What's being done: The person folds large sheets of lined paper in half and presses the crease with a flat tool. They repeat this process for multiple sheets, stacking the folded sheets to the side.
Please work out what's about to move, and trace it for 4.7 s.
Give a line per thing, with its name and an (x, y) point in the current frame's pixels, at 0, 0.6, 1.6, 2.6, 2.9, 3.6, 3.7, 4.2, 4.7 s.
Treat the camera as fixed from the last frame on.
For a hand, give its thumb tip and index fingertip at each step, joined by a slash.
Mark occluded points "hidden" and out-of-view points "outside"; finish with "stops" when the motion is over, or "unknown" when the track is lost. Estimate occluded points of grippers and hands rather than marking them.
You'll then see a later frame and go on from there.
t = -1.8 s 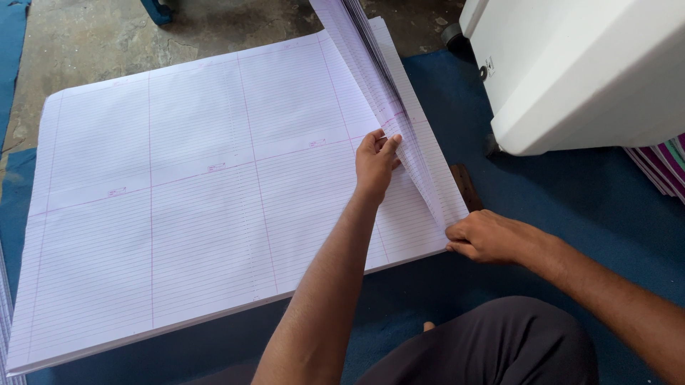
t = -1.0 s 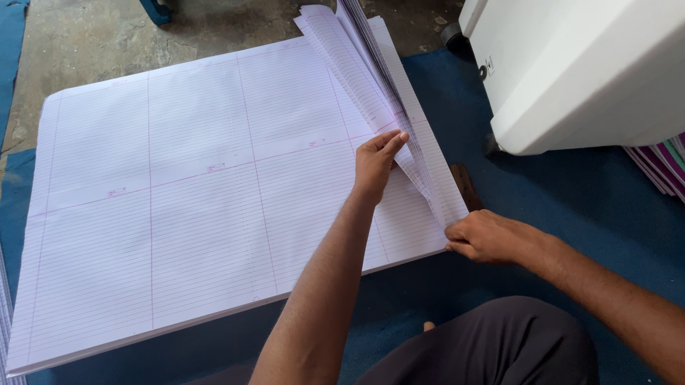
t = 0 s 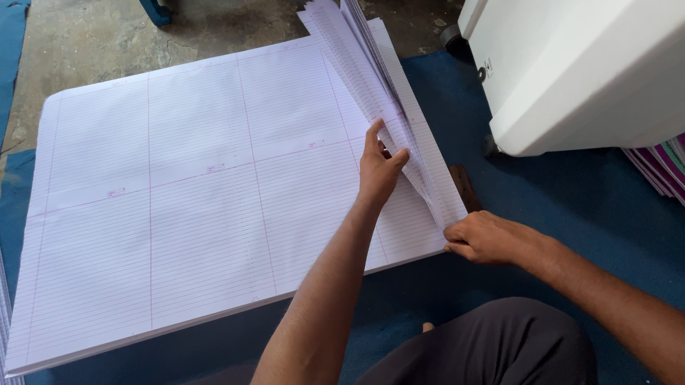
bunch of large lined paper sheets: (236, 176) (236, 177) (235, 178) (242, 179) (252, 173) (247, 176) (242, 177) (241, 175) (224, 187)
left hand: (404, 152)/(382, 125) (404, 137)/(404, 137) (395, 138)/(399, 146) (393, 136)/(387, 119) (391, 134)/(386, 123) (407, 125)/(399, 139) (409, 121)/(397, 133) (367, 131)/(363, 138) (305, 147)/(302, 153)
right hand: (447, 249)/(460, 255) (447, 249)/(461, 255) (445, 249)/(462, 241) (414, 139)/(418, 142) (438, 141)/(431, 150) (417, 148)/(425, 158) (407, 148)/(417, 159) (410, 147)/(420, 160) (466, 198)/(476, 193)

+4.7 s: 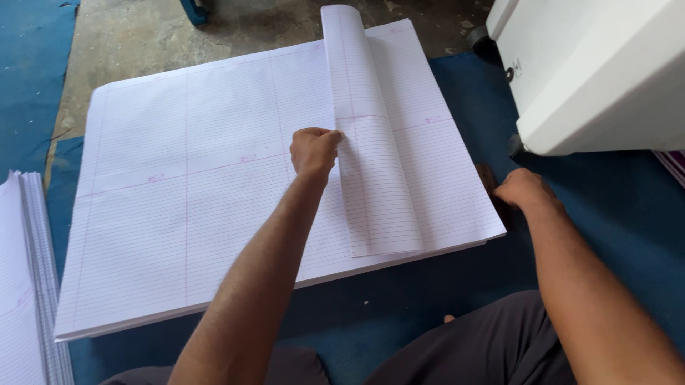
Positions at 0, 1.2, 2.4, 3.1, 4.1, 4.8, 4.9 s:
bunch of large lined paper sheets: (262, 169) (224, 176) (184, 169) (176, 178) stops
flat brown wooden creasing tool: (492, 187) (403, 166) (280, 166) (263, 170) (265, 164) (259, 184) (261, 195)
left hand: (340, 135)/(336, 141) (203, 182)/(199, 187) (109, 187)/(103, 189) (96, 195)/(90, 199) (97, 195)/(94, 199) (155, 195)/(113, 202) (159, 195)/(120, 202)
right hand: (494, 194)/(504, 190) (406, 180)/(406, 155) (257, 185)/(279, 154) (243, 190)/(259, 155) (246, 179)/(274, 147) (259, 195)/(265, 168) (262, 205)/(261, 181)

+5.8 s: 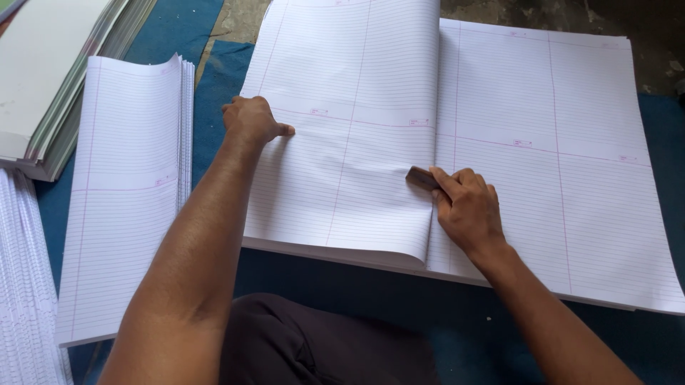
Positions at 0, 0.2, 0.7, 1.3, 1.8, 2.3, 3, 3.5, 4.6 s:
flat brown wooden creasing tool: (429, 181) (431, 160) (435, 112) (436, 71) (443, 38) (449, 21) (442, 46) (429, 82) (429, 153)
left hand: (297, 134)/(262, 125) (296, 135)/(262, 125) (296, 134)/(263, 124) (295, 136)/(262, 126) (296, 136)/(262, 129) (295, 136)/(261, 126) (292, 137)/(278, 105) (307, 139)/(283, 111) (327, 165)/(304, 125)
right hand: (435, 192)/(434, 170) (438, 172)/(437, 150) (439, 122)/(441, 102) (439, 83)/(444, 64) (445, 54)/(452, 36) (450, 37)/(460, 24) (441, 59)/(453, 38) (431, 93)/(437, 71) (430, 165)/(430, 139)

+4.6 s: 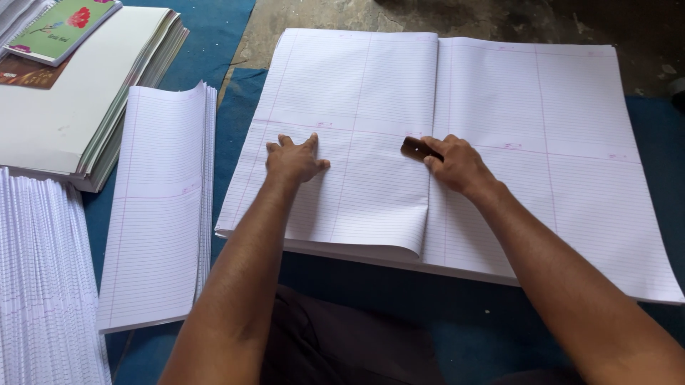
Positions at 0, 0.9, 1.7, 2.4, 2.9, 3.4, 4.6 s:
flat brown wooden creasing tool: (423, 151) (421, 197) (419, 245) (468, 198) (547, 176) (569, 193) (569, 193)
left hand: (333, 165)/(312, 131) (346, 186)/(318, 149) (342, 185)/(314, 158) (341, 187)/(312, 160) (343, 189)/(312, 161) (345, 191)/(314, 162) (295, 158)/(281, 150)
right hand: (425, 162)/(425, 139) (426, 205)/(420, 182) (429, 250)/(410, 230) (467, 208)/(464, 184) (545, 186)/(553, 172) (486, 169)/(496, 155) (436, 140)/(435, 148)

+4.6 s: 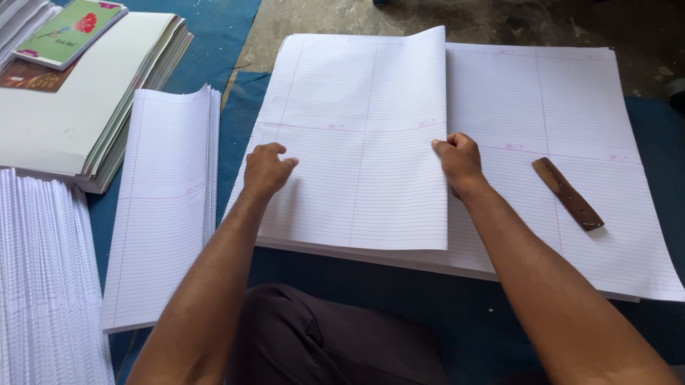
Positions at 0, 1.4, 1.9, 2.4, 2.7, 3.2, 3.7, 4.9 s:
bunch of large lined paper sheets: (353, 137) (419, 144) (414, 143) (406, 142) (403, 143) (396, 139) stops
left hand: (298, 160)/(284, 153) (348, 156)/(340, 152) (352, 157)/(342, 153) unknown
right hand: (435, 141)/(434, 149) (469, 143)/(480, 137) (453, 162)/(474, 134) (444, 157)/(449, 134) (429, 164)/(449, 136) (419, 165)/(440, 130) (419, 162)/(431, 132) unknown

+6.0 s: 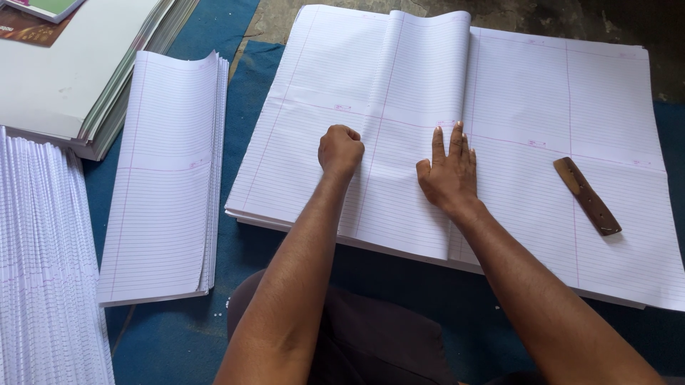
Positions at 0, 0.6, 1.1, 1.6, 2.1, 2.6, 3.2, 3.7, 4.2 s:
flat brown wooden creasing tool: (588, 197) (588, 197) (588, 197) (580, 197) (545, 166) (452, 139) (445, 153) (447, 131) (447, 99)
left hand: (354, 149)/(358, 143) (356, 147)/(360, 116) (364, 144)/(368, 152) (374, 155)/(372, 149) (388, 166)/(381, 127) (388, 165)/(382, 119) (383, 162)/(386, 108) (383, 161)/(386, 109) (380, 131)/(394, 100)
right hand: (425, 161)/(441, 129) (423, 160)/(440, 128) (481, 149)/(492, 130) (558, 202)/(575, 193) (541, 179)/(544, 174) (460, 152)/(448, 125) (451, 168)/(439, 143) (451, 145)/(442, 121) (450, 114)/(444, 92)

